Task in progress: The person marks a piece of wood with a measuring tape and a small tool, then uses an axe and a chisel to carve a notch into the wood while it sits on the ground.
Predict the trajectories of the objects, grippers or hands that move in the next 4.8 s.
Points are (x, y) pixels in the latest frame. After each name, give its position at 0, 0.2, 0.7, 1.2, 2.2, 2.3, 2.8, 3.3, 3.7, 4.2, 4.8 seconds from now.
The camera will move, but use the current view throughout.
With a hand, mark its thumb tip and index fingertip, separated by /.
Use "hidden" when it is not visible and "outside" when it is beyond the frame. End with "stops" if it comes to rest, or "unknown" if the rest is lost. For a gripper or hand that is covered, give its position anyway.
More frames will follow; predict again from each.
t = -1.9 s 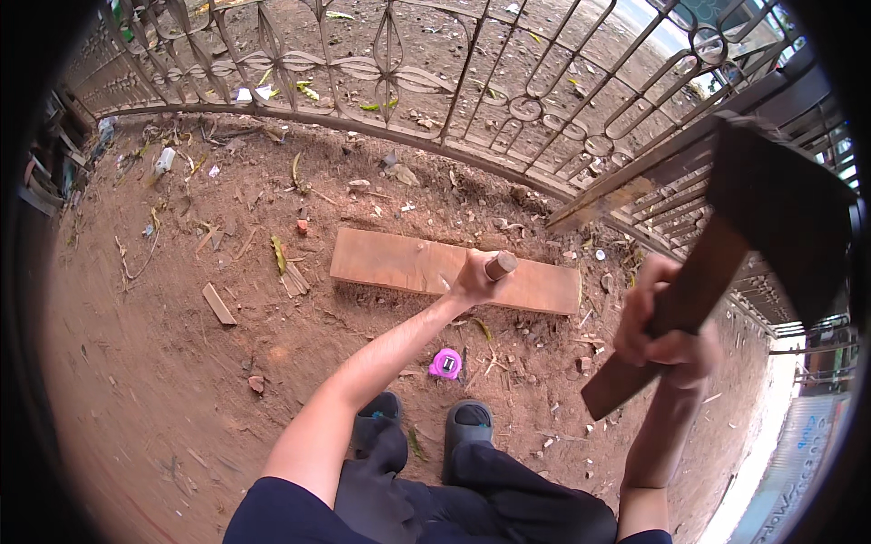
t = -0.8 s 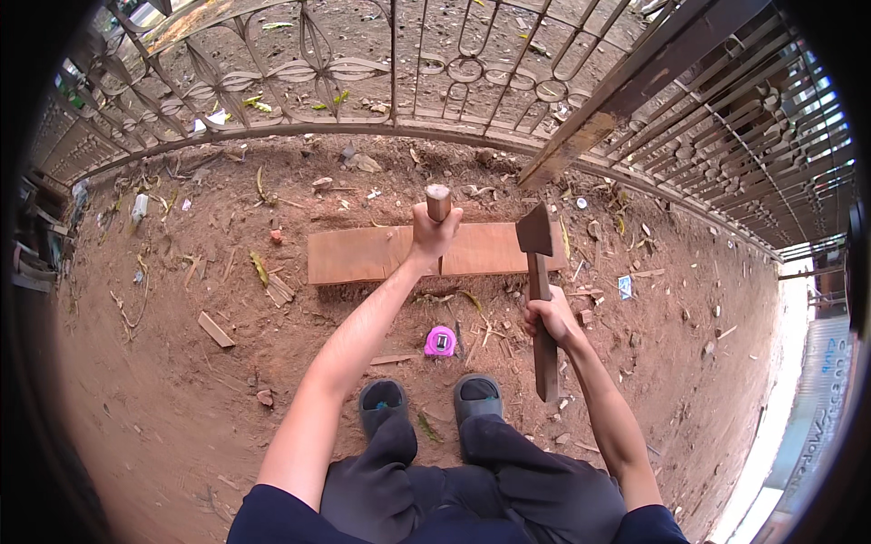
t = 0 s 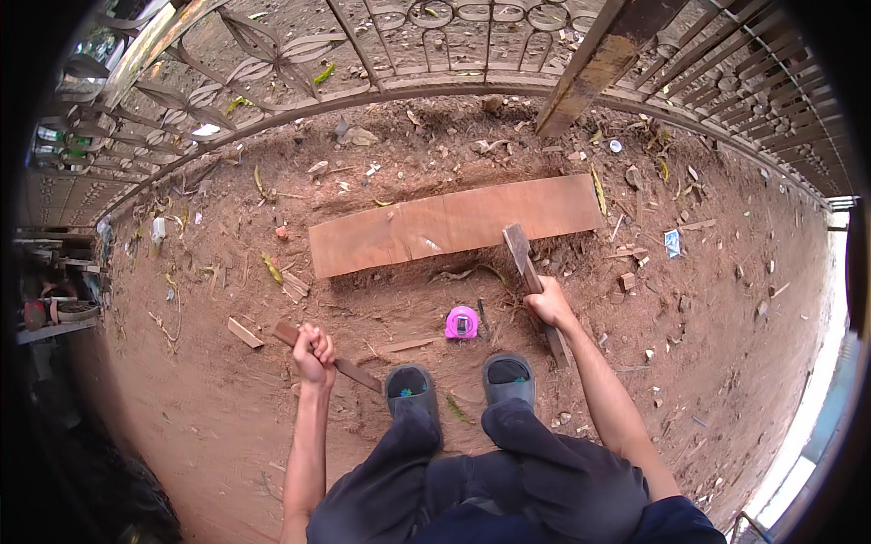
wooden-handled axe: (532, 280) (526, 279) (556, 315) (563, 325) stops
wooden-handled chisel: (328, 358) (350, 401) (348, 384) (366, 363) (363, 369) (362, 372) (348, 370) (396, 345) (420, 341) stops
pink and blue tape measure: (461, 322) (461, 322) (461, 322) (461, 322) (461, 322) (461, 322) (461, 324) (487, 320) (491, 307) (480, 328) (472, 352)
left hand: (313, 328)/(311, 343) (331, 376)/(334, 392) (311, 364)/(317, 381) (332, 343)/(335, 361) (326, 346)/(328, 361) (323, 351)/(326, 366) (316, 329)/(333, 342) (445, 349)/(427, 314) (452, 341)/(449, 316) (455, 338)/(455, 321) (451, 353)/(451, 349)
right hand: (527, 300)/(530, 295) (524, 298)/(526, 293) (559, 334)/(566, 319) (566, 324)/(576, 306) (425, 219)/(417, 173) (430, 237)/(413, 214) (472, 341)/(461, 303) (486, 339)/(494, 301) (485, 322)/(502, 285) (482, 342)/(487, 314) (473, 370)/(462, 341)

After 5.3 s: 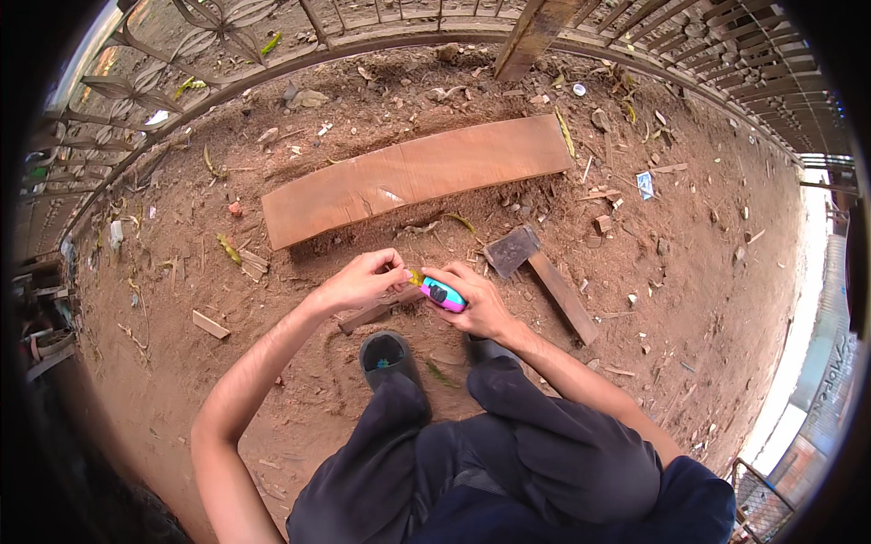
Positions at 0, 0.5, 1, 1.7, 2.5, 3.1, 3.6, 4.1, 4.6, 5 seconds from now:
pink and blue tape measure: (442, 294) (470, 248) (448, 221) (439, 222) stops
left hand: (406, 271)/(400, 277) (449, 226)/(440, 226) (415, 142)/(410, 142) (416, 157)/(418, 146) (427, 184)/(417, 140) (432, 206)/(415, 138) unknown
right hand: (435, 309)/(427, 269) (458, 264)/(464, 229) (436, 238)/(446, 211) (425, 238)/(440, 219) (422, 240)/(442, 205) (425, 236)/(439, 206) (426, 240)/(441, 208) (475, 271)/(473, 252) (522, 271)/(544, 233) (511, 273)/(525, 244)

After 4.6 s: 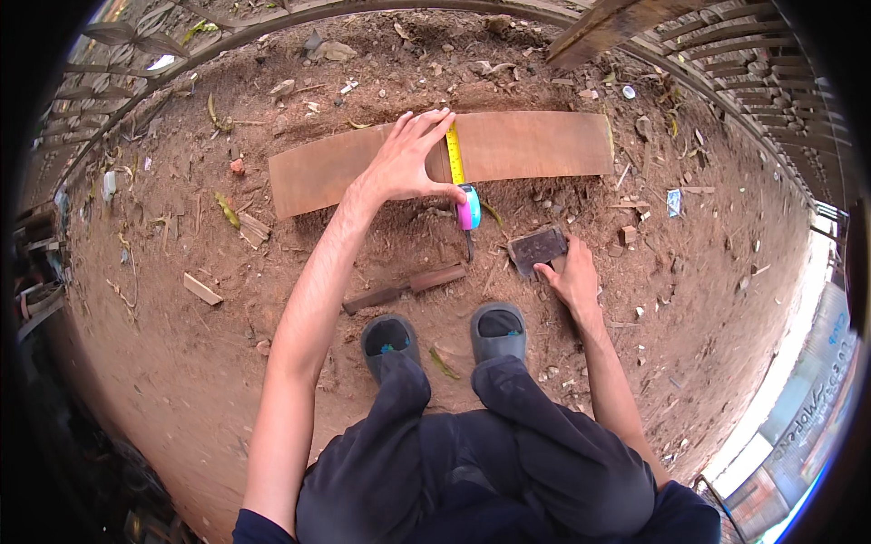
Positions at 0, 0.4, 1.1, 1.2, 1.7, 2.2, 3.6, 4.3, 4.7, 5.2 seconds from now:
wooden-handled chisel: (406, 288) (406, 288) (411, 297) (421, 304) (556, 242) (533, 160) (522, 149) (518, 151) (517, 163) (513, 161)
right hand: (538, 268)/(567, 233) (529, 271)/(549, 245) (426, 307)/(423, 292) (432, 321)/(429, 297) (549, 259)/(547, 239) (521, 165)/(529, 164) (511, 155)/(521, 150) (507, 159)/(522, 154) (525, 165)/(526, 159) (520, 173)/(517, 163)

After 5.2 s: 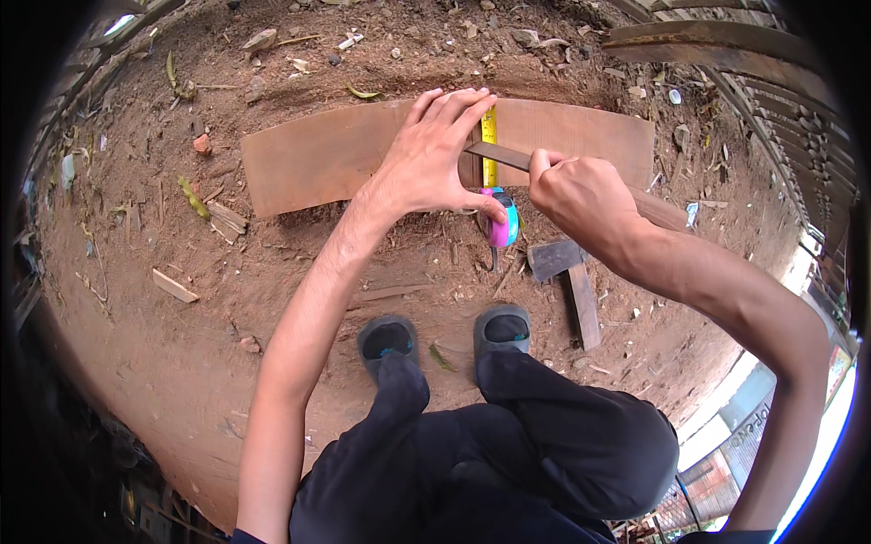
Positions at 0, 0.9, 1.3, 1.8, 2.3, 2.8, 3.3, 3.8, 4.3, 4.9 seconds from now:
wooden-handled chisel: (565, 174) (564, 143) (557, 147) (621, 160) (557, 284) (555, 274) (518, 282) (496, 279) (507, 280) (484, 295)
pink and blue tape measure: (502, 220) (499, 224) (497, 207) (497, 207) (507, 224) (471, 212) (510, 242) (413, 211) (231, 204) (224, 277)
left hand: (499, 214)/(500, 94) (514, 215)/(471, 99) (492, 274)/(486, 234) (483, 213)/(466, 187) (500, 222)/(485, 201) (453, 191)/(440, 179) (495, 211)/(484, 197) (383, 179)/(393, 163) (223, 213)/(217, 207) (500, 351)/(521, 357)
right hand: (564, 182)/(564, 171) (549, 150)/(552, 155) (531, 156)/(533, 159) (602, 170)/(621, 169) (549, 279)/(551, 278) (543, 267)/(553, 271) (516, 292)/(516, 266) (503, 289)/(496, 267) (510, 289)/(508, 269) (483, 301)/(474, 289)

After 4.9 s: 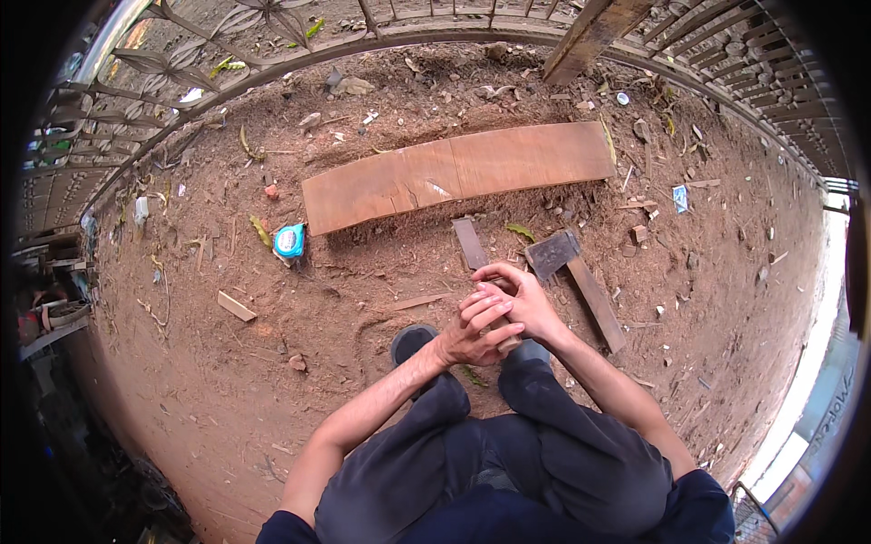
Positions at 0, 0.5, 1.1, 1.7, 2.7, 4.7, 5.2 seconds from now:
wooden-handled chisel: (483, 279) (458, 227) (434, 115) (458, 121) (474, 149) (471, 153) (482, 157)
left hand: (511, 337)/(522, 325) (493, 235)/(475, 234) (444, 50)/(442, 76) (501, 94)/(492, 103) (509, 139)/(502, 128) unknown
right hand: (483, 284)/(476, 278) (554, 286)/(565, 259) (577, 290)/(591, 261) (577, 289)/(591, 259) (485, 160)/(484, 96) (473, 146)/(464, 122) (465, 160)/(462, 137)

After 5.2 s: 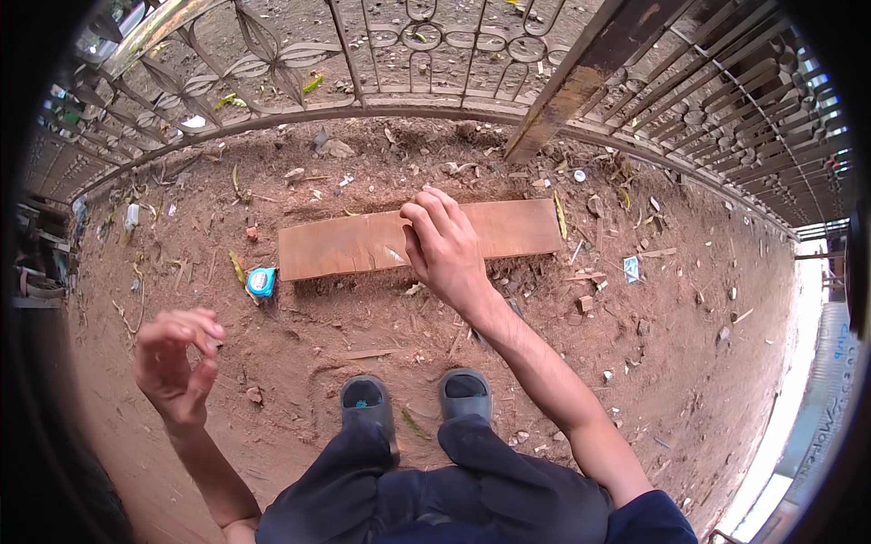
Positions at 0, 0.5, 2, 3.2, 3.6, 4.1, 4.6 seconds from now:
wooden-handled chisel: (423, 228) hidden hidden (411, 215) (413, 225) (421, 235) (449, 223)
left hand: (210, 379)/(179, 337) outside outside (342, 522)/(373, 490) (340, 530)/(394, 503) outside (368, 273)/(398, 179)
right hand: (410, 230)/(407, 210) (394, 206)/(390, 186) (379, 230)/(380, 215) (412, 214)/(418, 194) (418, 232)/(423, 211) (428, 251)/(422, 223) (460, 231)/(458, 196)

